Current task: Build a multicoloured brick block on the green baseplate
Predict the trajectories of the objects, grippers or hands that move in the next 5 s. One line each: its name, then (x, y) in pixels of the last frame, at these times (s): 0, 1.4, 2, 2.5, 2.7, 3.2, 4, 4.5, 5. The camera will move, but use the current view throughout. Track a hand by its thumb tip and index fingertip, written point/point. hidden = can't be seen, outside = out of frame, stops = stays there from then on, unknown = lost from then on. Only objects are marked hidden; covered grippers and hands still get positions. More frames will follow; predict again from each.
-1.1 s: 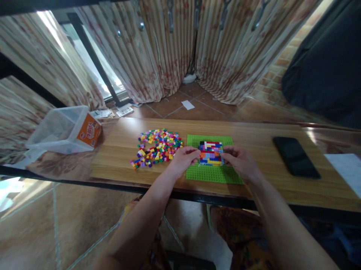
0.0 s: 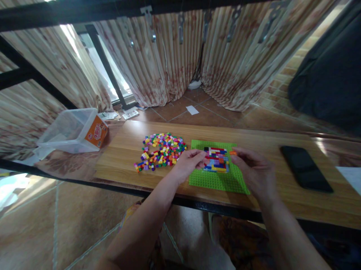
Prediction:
orange brick: (233, 153) (207, 163) (206, 164) (222, 164) (222, 165) (221, 164) (216, 166) stops
left hand: (209, 152)/(207, 158) (209, 165)/(206, 163) (209, 165)/(205, 161) (208, 163)/(206, 162) (208, 163)/(205, 163) (207, 163)/(205, 163) (210, 162)/(205, 160) (219, 165)/(203, 156) (215, 164)/(201, 154)
right hand: (231, 156)/(231, 151) (208, 167)/(207, 161) (209, 167)/(207, 165) (223, 166)/(223, 164) (224, 167)/(224, 166) (221, 166)/(221, 165) (216, 167)/(216, 167) (215, 166)/(216, 166) (223, 166)/(222, 160)

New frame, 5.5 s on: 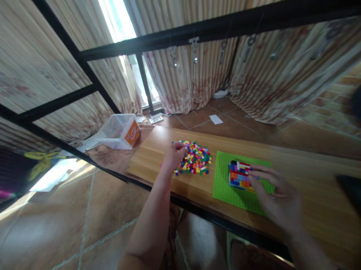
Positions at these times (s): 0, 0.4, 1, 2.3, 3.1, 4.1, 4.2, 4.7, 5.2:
yellow brick: hidden hidden hidden (235, 169) (260, 177) (257, 181) (256, 181) (256, 181) hidden
left hand: (185, 150)/(188, 149) (165, 160)/(168, 157) (171, 164)/(171, 161) (238, 174)/(230, 172) (246, 170)/(238, 174) (234, 170)/(229, 173) (233, 170)/(230, 173) (235, 171)/(230, 174) (238, 173)/(233, 176)
right hand: (251, 177)/(248, 175) (234, 179)/(232, 176) (224, 176)/(222, 175) (234, 173)/(233, 171) (266, 174)/(262, 173) (256, 182)/(256, 182) (255, 182)/(256, 180) (260, 173)/(260, 170) (251, 172)/(253, 171)

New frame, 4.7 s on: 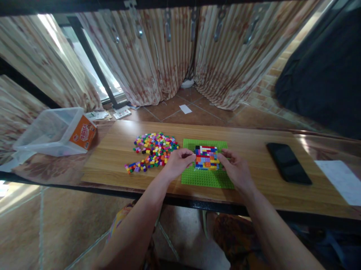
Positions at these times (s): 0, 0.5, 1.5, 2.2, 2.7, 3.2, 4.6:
small white brick: hidden hidden (201, 164) (203, 165) (214, 163) stops
left hand: (198, 156)/(194, 160) (200, 158)/(197, 162) (204, 163)/(203, 163) (206, 165)/(205, 167) (197, 156)/(194, 159) (199, 158)/(195, 161) (199, 158)/(197, 161)
right hand: (217, 154)/(219, 151) (211, 155)/(214, 153) (202, 164)/(196, 161) (204, 165)/(203, 164) (215, 163)/(216, 163) stops

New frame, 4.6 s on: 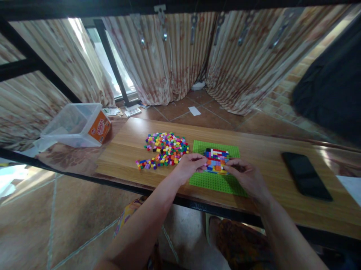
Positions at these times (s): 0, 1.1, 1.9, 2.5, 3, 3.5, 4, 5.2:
small purple brick: hidden (217, 164) (234, 163) (226, 167) (226, 167) (225, 166) (225, 165) hidden
left hand: (210, 161)/(207, 163) (221, 167)/(217, 166) (213, 160)/(208, 159) (212, 160)/(207, 158) (212, 161)/(208, 159) (212, 161)/(208, 160) (213, 162)/(210, 160) (223, 169)/(218, 170)
right hand: (224, 165)/(226, 166) (220, 166)/(217, 167) (235, 166)/(232, 164) (225, 169)/(224, 166) (224, 169)/(224, 167) (223, 168)/(226, 167) (224, 166)/(226, 165) (219, 171)/(214, 167)

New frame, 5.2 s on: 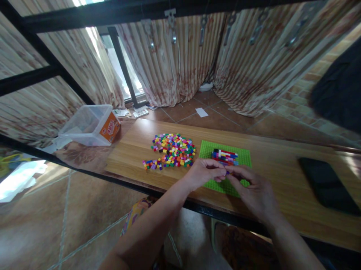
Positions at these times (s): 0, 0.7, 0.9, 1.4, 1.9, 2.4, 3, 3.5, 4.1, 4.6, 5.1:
small purple brick: (227, 173) (236, 171) (235, 170) (242, 167) (236, 168) hidden hidden hidden hidden hidden hidden
small dark brick: hidden hidden hidden hidden hidden hidden (225, 170) (220, 167) (214, 164) (220, 169) (241, 169)
left hand: (231, 172)/(226, 173) (220, 163)/(217, 163) (220, 163)/(217, 163) (218, 163)/(216, 163) (219, 165)/(217, 164) (223, 170)/(222, 165) (229, 174)/(227, 170) (222, 166)/(224, 165) (215, 159)/(215, 165) (224, 166)/(220, 169) (216, 157)/(215, 166)
right hand: (227, 175)/(222, 171) (238, 172)/(234, 172) (236, 172)/(233, 172) (243, 170)/(242, 168) (233, 167)/(237, 168) (240, 165)/(240, 167) (228, 173)/(227, 172) (246, 168)/(247, 167) (218, 170)/(214, 166) (218, 173)/(218, 171) (240, 170)/(241, 169)

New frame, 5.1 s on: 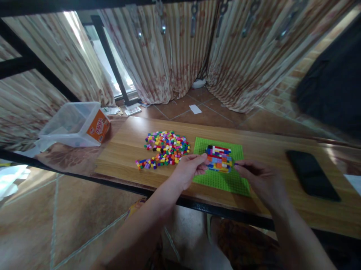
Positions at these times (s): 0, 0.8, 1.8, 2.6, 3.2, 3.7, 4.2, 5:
small yellow brick: hidden hidden hidden hidden hidden (210, 166) (217, 164) (224, 166)
left hand: (210, 154)/(209, 163) (209, 159)/(207, 161) (170, 150)/(177, 149) (174, 162)/(180, 159) (179, 161)/(182, 158) (214, 169)/(213, 168) (221, 168)/(217, 170) (202, 159)/(202, 162)
right hand: (234, 166)/(234, 165) (228, 168)/(232, 168) (234, 164)/(235, 165) (225, 164)/(227, 167) (227, 162)/(227, 165) (212, 168)/(210, 167) (218, 166)/(216, 169) (225, 168)/(225, 167)

